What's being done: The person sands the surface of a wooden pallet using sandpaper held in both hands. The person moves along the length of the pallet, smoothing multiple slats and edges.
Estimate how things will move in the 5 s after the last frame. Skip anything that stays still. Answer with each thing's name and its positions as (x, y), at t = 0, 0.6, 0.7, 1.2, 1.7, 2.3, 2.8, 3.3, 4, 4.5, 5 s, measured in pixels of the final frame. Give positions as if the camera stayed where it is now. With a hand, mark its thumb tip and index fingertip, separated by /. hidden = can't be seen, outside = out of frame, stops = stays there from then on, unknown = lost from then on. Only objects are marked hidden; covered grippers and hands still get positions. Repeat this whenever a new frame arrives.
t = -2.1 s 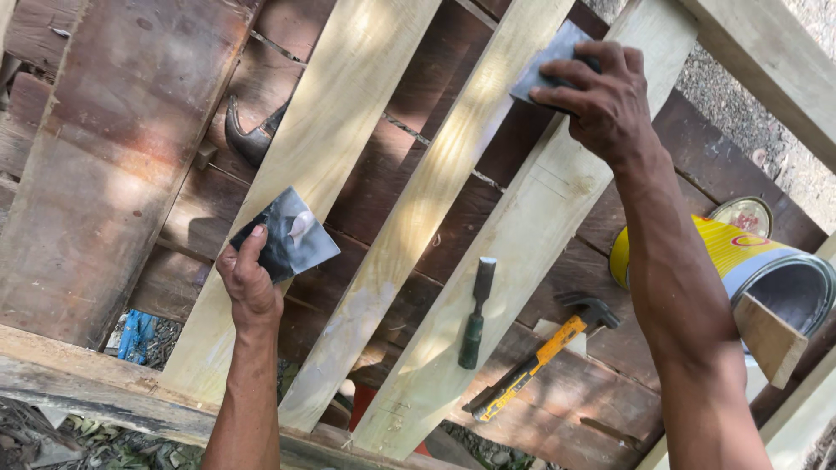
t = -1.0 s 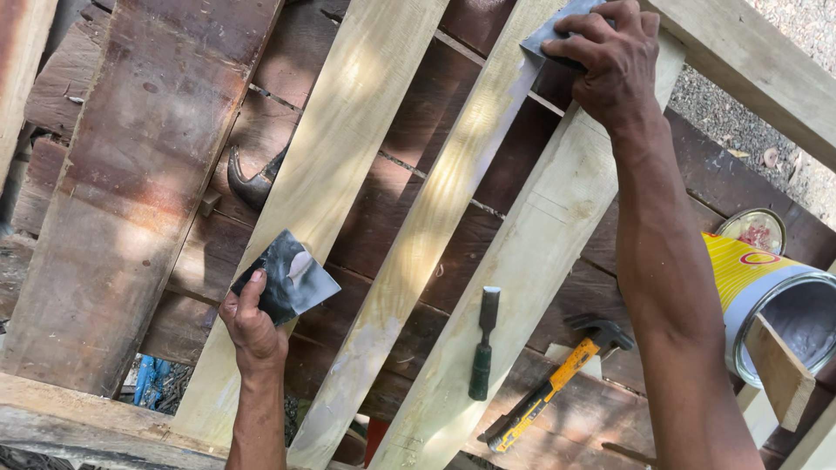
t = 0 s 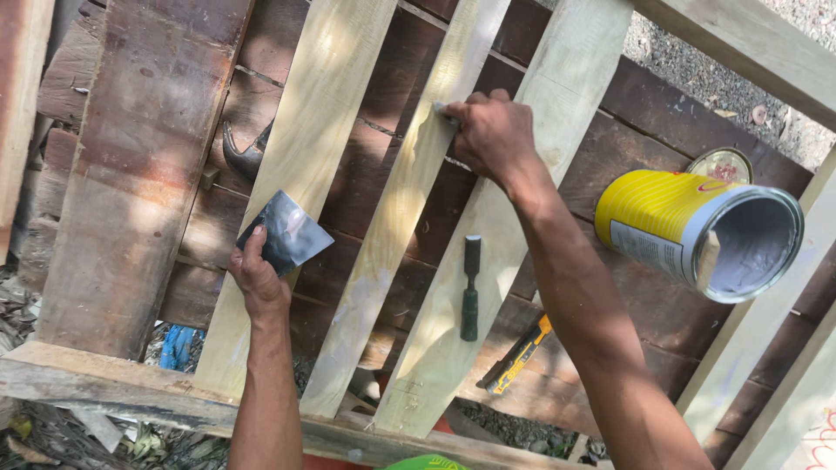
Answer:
metal scraper with black grip and blob of putty: (285, 232) (267, 365) (307, 396) (364, 402) (423, 408) (394, 414) (387, 421) (377, 428) (356, 443) (351, 451) (341, 463)
plain metal scraper with black grip: (447, 111) (398, 379) (435, 406) outside (512, 295) (492, 243) (469, 282) (473, 276) (454, 341) (447, 329) (459, 326)
chisel with dark green handle: (470, 289) (470, 289) (470, 289) (528, 336) (540, 295) stops
left hand: (259, 231)/(265, 214) (238, 361)/(248, 339) (281, 391)/(293, 371) (548, 343)/(541, 326) (410, 397)/(425, 394) (375, 404)/(388, 393) (366, 415)/(382, 405) (358, 421)/(371, 409) (332, 443)/(335, 418) (327, 451)/(335, 432) (314, 464)/(324, 443)
right hand: (471, 116)/(448, 105) (405, 383)/(391, 354) (448, 408)/(432, 378) outside/(623, 442) (521, 323)/(488, 309) (507, 275)/(474, 265) (474, 312)/(446, 286) (488, 304)/(453, 295) (467, 375)/(431, 350) (468, 371)/(429, 352) (463, 359)/(435, 333)

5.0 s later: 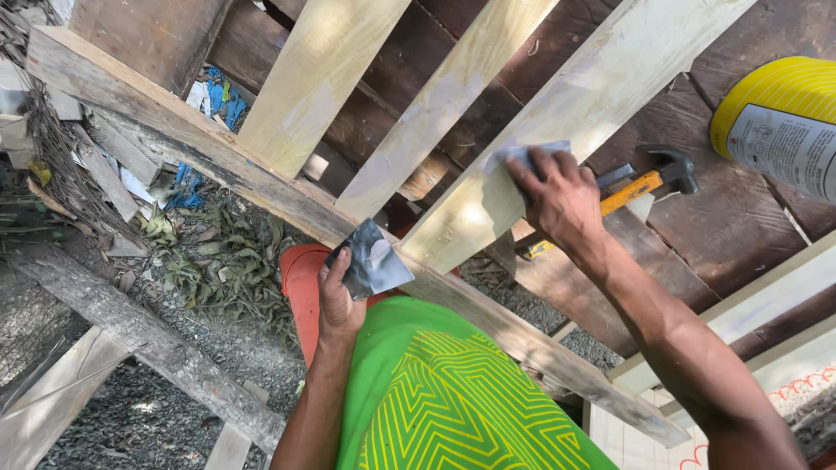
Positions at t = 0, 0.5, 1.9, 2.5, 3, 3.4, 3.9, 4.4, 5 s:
metal scraper with black grip and blob of putty: (370, 261) (381, 250) (362, 206) (349, 242) (354, 237) (342, 243) (345, 249) (347, 248) (358, 236)
plain metal scraper with black grip: (536, 158) (485, 240) (480, 215) (467, 212) (475, 225) (483, 228) (486, 251) (474, 230) (520, 216)
left hand: (345, 252)/(356, 239) (357, 246)/(368, 233) (325, 207)/(355, 211) (340, 252)/(315, 249) (333, 239)/(337, 230) (332, 253)/(308, 248) (331, 257)/(319, 247) (318, 250)/(336, 240) (333, 231)/(340, 218)
right hand: (525, 196)/(506, 158) (486, 279)/(466, 245) (489, 245)/(453, 228) (472, 241)/(442, 223) (483, 263)/(456, 240) (483, 260)/(460, 238) (489, 285)/(464, 260) (493, 265)/(456, 247) (529, 248)/(499, 227)

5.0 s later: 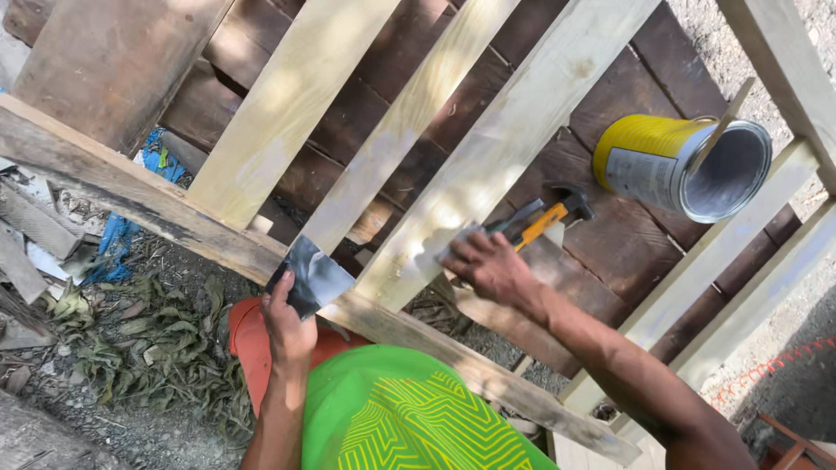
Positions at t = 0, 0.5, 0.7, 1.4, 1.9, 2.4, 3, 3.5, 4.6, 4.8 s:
metal scraper with black grip and blob of putty: (311, 277) (315, 273) (320, 260) (323, 269) (329, 270) (325, 270) (338, 269) (345, 273) outside outside
plain metal scraper with black grip: (458, 245) (532, 86) (532, 74) (531, 94) (516, 105) (531, 121) (442, 192) (376, 287) (216, 310) (252, 254)
left hand: (286, 274)/(292, 261) (293, 269)/(297, 255) (298, 257)/(303, 245) (302, 267)/(306, 249) (305, 266)/(310, 252) (305, 266)/(311, 251) (319, 262)/(324, 251) (326, 261)/(339, 251) outside outside
right hand: (470, 273)/(441, 257) (545, 124)/(509, 107) (544, 119)/(511, 100) (542, 135)/(511, 112) (526, 148)/(497, 124) (538, 151)/(512, 125) (450, 219)/(436, 187) (381, 310)/(374, 282) (246, 294)/(247, 295) (285, 240)/(273, 229)

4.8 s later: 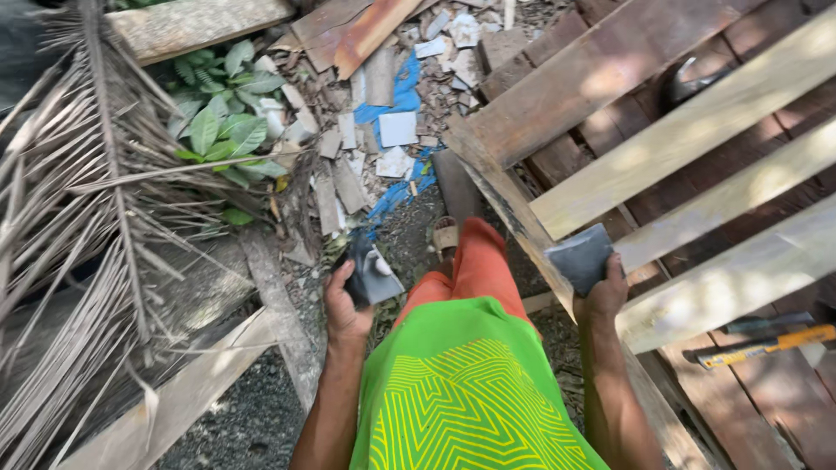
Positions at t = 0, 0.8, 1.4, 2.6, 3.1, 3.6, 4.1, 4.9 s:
metal scraper with black grip and blob of putty: (368, 272) (444, 80) (508, 49) outside outside outside outside outside
plain metal scraper with black grip: (583, 258) (579, 181) (534, 184) (547, 142) (651, 88) outside outside outside
left hand: (349, 264)/(354, 251) (440, 51)/(452, 50) (516, 26)/(517, 37) outside outside outside outside outside
right hand: (619, 257)/(605, 248) (589, 185)/(595, 180) (532, 187)/(540, 187) (556, 151)/(563, 158) (647, 87)/(662, 92) outside outside outside

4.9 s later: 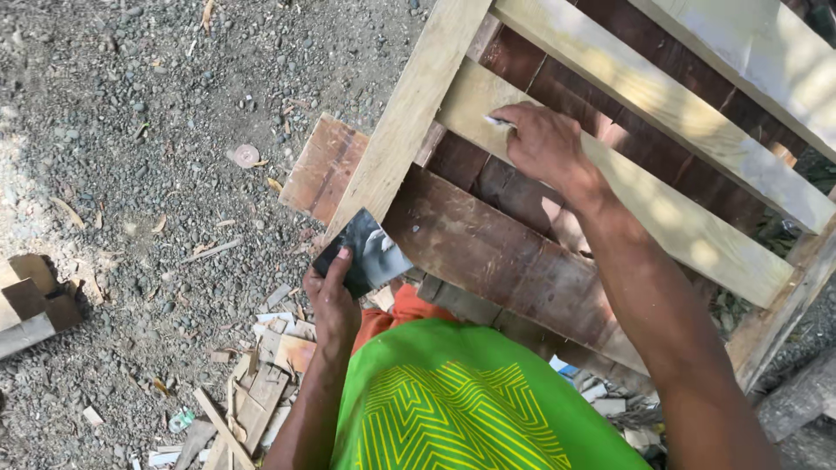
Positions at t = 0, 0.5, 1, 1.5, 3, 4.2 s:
metal scraper with black grip and blob of putty: (363, 255) (358, 227) (362, 237) (359, 228) (303, 246) (311, 281)
plain metal scraper with black grip: (499, 121) (504, 120) (485, 136) (463, 116) (410, 137) (414, 115)
left hand: (345, 250)/(353, 253) (342, 219)/(353, 225) (347, 224)/(360, 228) (341, 226)/(357, 223) (283, 246)/(294, 232) (289, 284)/(295, 271)
right hand: (518, 133)/(495, 115) (517, 137)/(501, 110) (506, 165)/(482, 128) (481, 152)/(458, 121) (430, 181)/(394, 165) (429, 124)/(407, 107)

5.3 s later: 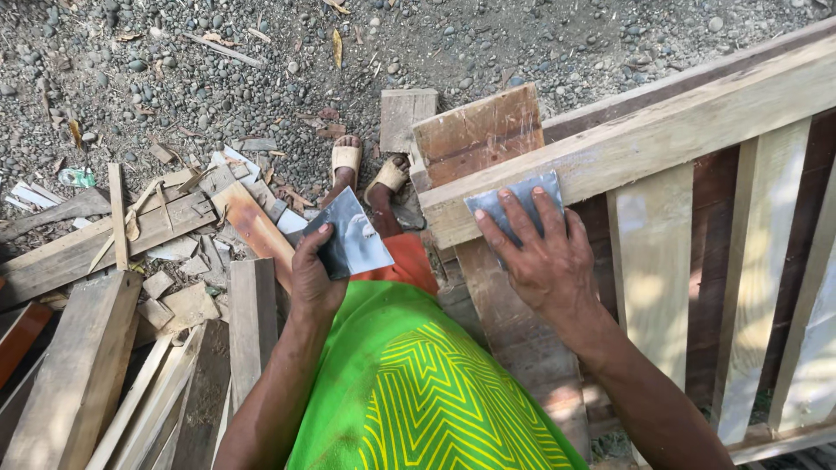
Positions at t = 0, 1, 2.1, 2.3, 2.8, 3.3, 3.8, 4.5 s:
metal scraper with black grip and blob of putty: (342, 235) (341, 238) (336, 220) (338, 209) (332, 154) (483, 119) outside outside
plain metal scraper with black grip: (516, 206) (460, 227) (559, 186) (576, 207) (487, 214) (628, 203) (586, 20) outside
left hand: (326, 228)/(334, 219) (321, 228)/(335, 215) (315, 210)/(324, 197) (313, 195)/(319, 188) (310, 142)/(321, 135) (471, 108)/(480, 112) outside outside
right hand: (512, 242)/(482, 213) (461, 256)/(428, 227) (548, 233)/(529, 189) (556, 266)/(546, 211) (459, 238)/(469, 195) (554, 251)/(626, 218) (548, 82)/(599, 25) outside

